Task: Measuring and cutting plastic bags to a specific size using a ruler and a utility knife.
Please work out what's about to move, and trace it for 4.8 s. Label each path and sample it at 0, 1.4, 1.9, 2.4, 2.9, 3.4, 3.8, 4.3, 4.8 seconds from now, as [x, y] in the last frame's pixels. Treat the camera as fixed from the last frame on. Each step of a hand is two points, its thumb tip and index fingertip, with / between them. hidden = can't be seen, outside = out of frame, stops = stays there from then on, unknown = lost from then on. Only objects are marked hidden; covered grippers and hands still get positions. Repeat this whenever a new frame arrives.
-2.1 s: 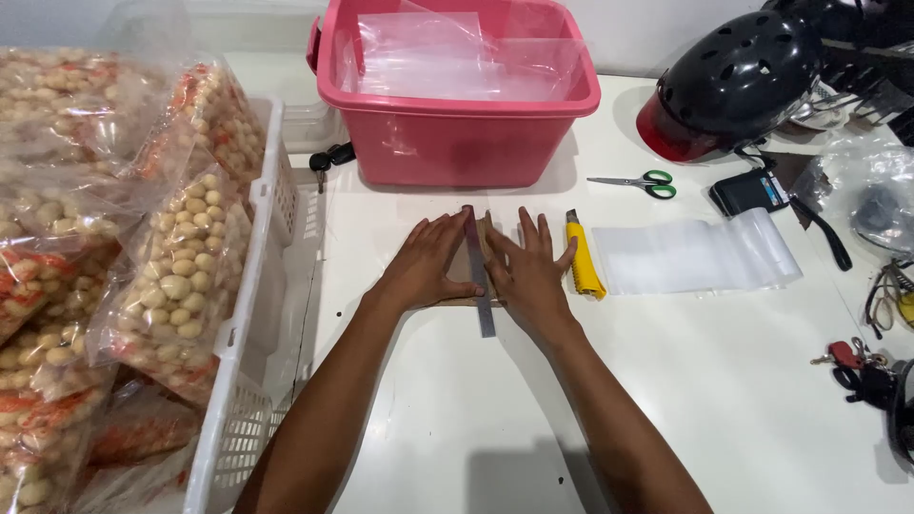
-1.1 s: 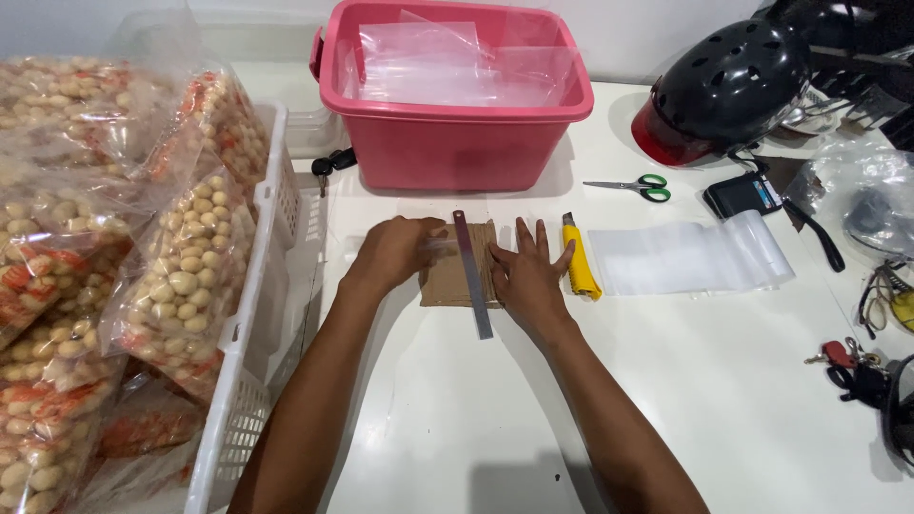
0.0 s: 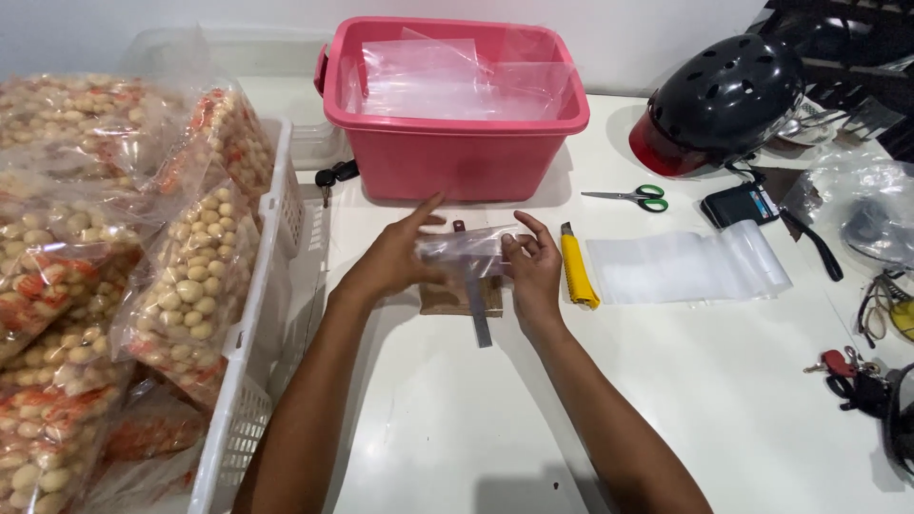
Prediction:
left hand: [446, 291]/[444, 196] [420, 240]/[429, 242] [420, 238]/[427, 239] [428, 245]/[429, 246] [430, 245]/[429, 250] [432, 249]/[428, 250] [430, 244]/[433, 248] [436, 258]/[434, 244] [451, 274]/[451, 264]
right hand: [506, 235]/[515, 220] [488, 251]/[499, 242] [489, 250]/[497, 251] [494, 253]/[501, 258] [492, 253]/[498, 256] [489, 257]/[490, 256] [500, 250]/[498, 248] [488, 257]/[490, 248] [482, 257]/[484, 256]

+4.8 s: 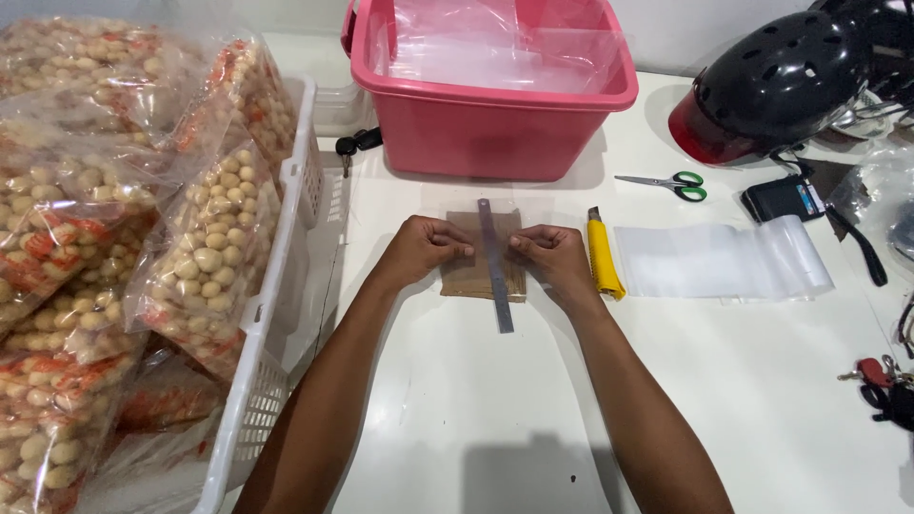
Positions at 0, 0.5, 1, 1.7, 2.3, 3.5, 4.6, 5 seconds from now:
left hand: [474, 253]/[474, 242] [478, 255]/[473, 249] [476, 255]/[474, 243] [458, 226]/[461, 222] [453, 233]/[462, 214] [460, 230]/[458, 218] [465, 234]/[465, 224] [470, 246]/[467, 231]
right hand: [507, 237]/[509, 236] [500, 239]/[502, 240] [499, 236]/[501, 232] [522, 227]/[524, 223] [521, 243]/[527, 216] [521, 235]/[526, 222] stops

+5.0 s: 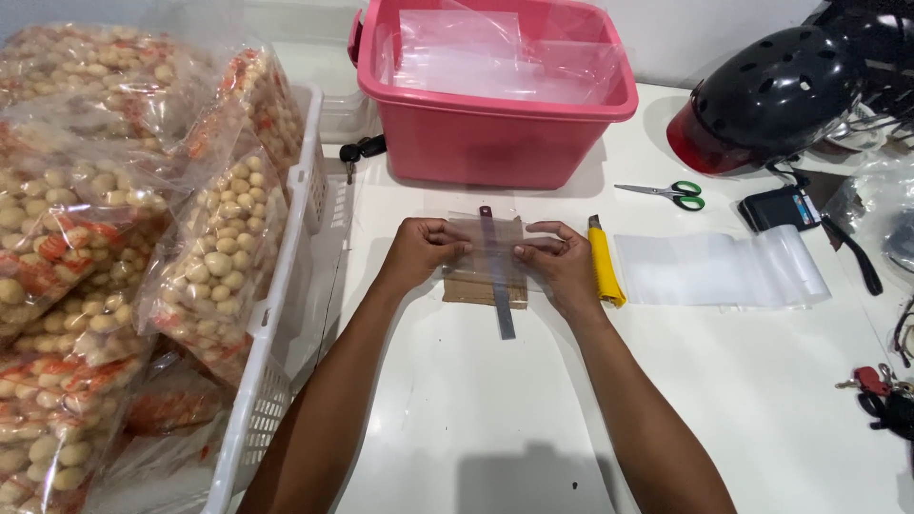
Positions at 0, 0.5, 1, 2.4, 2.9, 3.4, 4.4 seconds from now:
cut clear plastic bag: [496, 246] [496, 246] [493, 244] [486, 232] [492, 256] [512, 227] [514, 217]
left hand: [471, 252]/[469, 237] [472, 253]/[472, 238] [466, 250]/[465, 235] [453, 183]/[453, 178] [497, 220]/[502, 214] [484, 205]/[474, 173] [478, 218]/[484, 210]
right hand: [511, 250]/[525, 230] [499, 260]/[516, 222] [508, 256]/[526, 219] [498, 247]/[544, 185] [507, 234]/[507, 232] [559, 203]/[552, 205] [550, 220]/[565, 197]

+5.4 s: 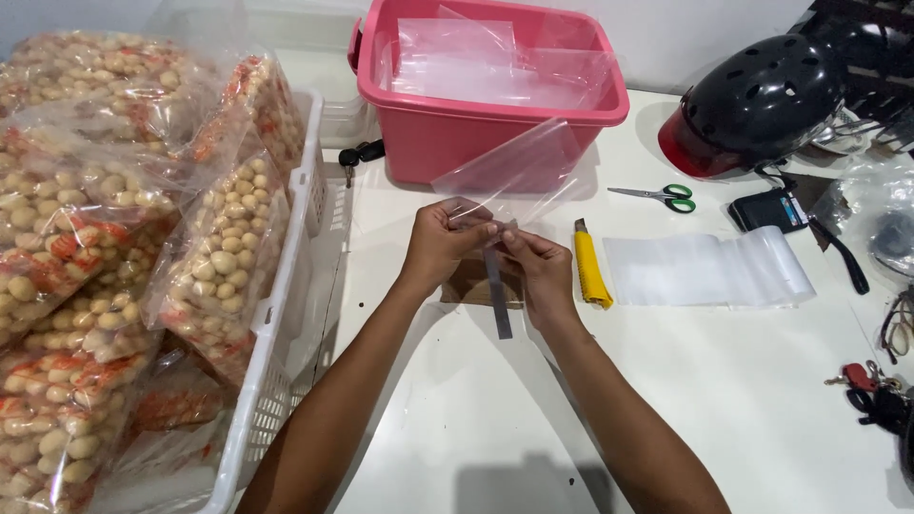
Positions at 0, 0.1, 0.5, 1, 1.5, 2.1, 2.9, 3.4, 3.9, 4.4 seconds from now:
cut clear plastic bag: [507, 178] [511, 183] [508, 190] [520, 223] [507, 215] [535, 80] [463, 69] [461, 76] [478, 75] [478, 75]
left hand: [501, 230]/[493, 216] [500, 234]/[494, 219] [503, 239]/[494, 222] [493, 251]/[492, 225] [464, 202]/[471, 209] [441, 215]/[446, 227] [437, 221]/[445, 231] [438, 219]/[448, 227] [442, 224]/[450, 228] [456, 255]/[460, 244]
right hand: [503, 231]/[500, 226] [510, 230]/[508, 224] [575, 208]/[571, 204] [567, 211]/[569, 207] [553, 222]/[555, 218] [615, 98]/[619, 94] [478, 42]/outside [467, 135]/[476, 99] [521, 22]/outside [580, 281]/[600, 249]

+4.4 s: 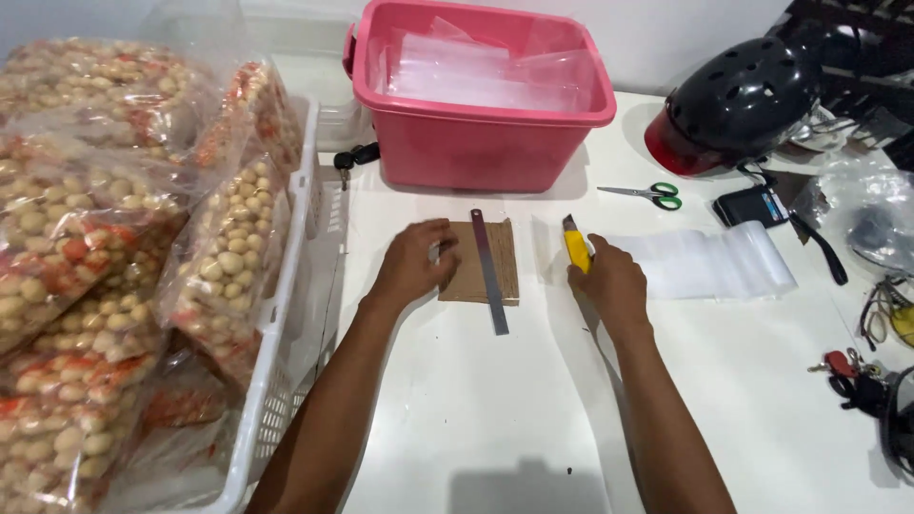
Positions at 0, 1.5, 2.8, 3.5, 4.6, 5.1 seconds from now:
steel ruler: [488, 271] [483, 263] [460, 443] stops
yellow utility knife: [578, 253] [563, 359] stops
long folded strip of clear plastic: [703, 264] [703, 264] [703, 264] [707, 253] [629, 242] [658, 252]
left hand: [453, 249]/[456, 238] [456, 265]/[459, 244] [447, 263]/[455, 246] [453, 268]/[457, 245] [444, 257]/[456, 237] [444, 263]/[450, 244]
right hand: [572, 272]/[591, 241] [513, 310]/[519, 322] [541, 417]/[544, 425] [558, 267]/[556, 277] [456, 290]/[455, 280] [543, 280]/[533, 255]

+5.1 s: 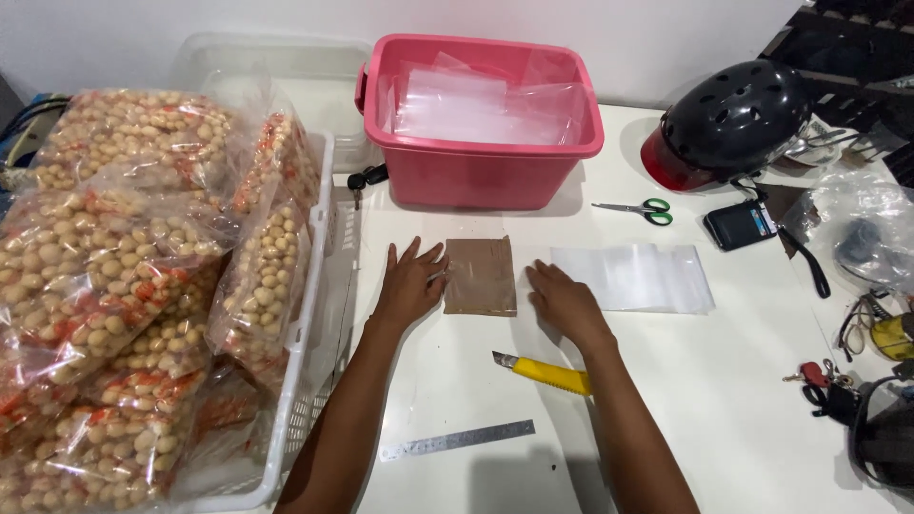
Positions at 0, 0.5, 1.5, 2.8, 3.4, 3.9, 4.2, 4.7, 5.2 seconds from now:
steel ruler: [457, 440] [457, 440] [457, 440] [515, 431] [499, 414] [514, 324] [513, 291] [501, 288] [501, 287]
yellow utility knife: [547, 374] [547, 374] [547, 374] [547, 374] [538, 377] [498, 437] stops
long folded strip of clear plastic: [633, 277] [701, 282] [782, 285] [774, 285] stops
left hand: [444, 278]/[450, 260] [458, 285]/[448, 259] [459, 290]/[447, 259] [457, 290]/[444, 259] [456, 290]/[443, 259] [456, 290]/[443, 259] [455, 288]/[442, 258] [455, 288]/[445, 256] [494, 283]/[502, 254]
right hand: [533, 295]/[526, 270] [651, 298]/[640, 276] [709, 305]/[694, 283] [578, 450]/[554, 441] [570, 406]/[556, 387] [563, 342]/[559, 358] [538, 325]/[521, 304] [509, 318]/[503, 297] [506, 319]/[503, 293]

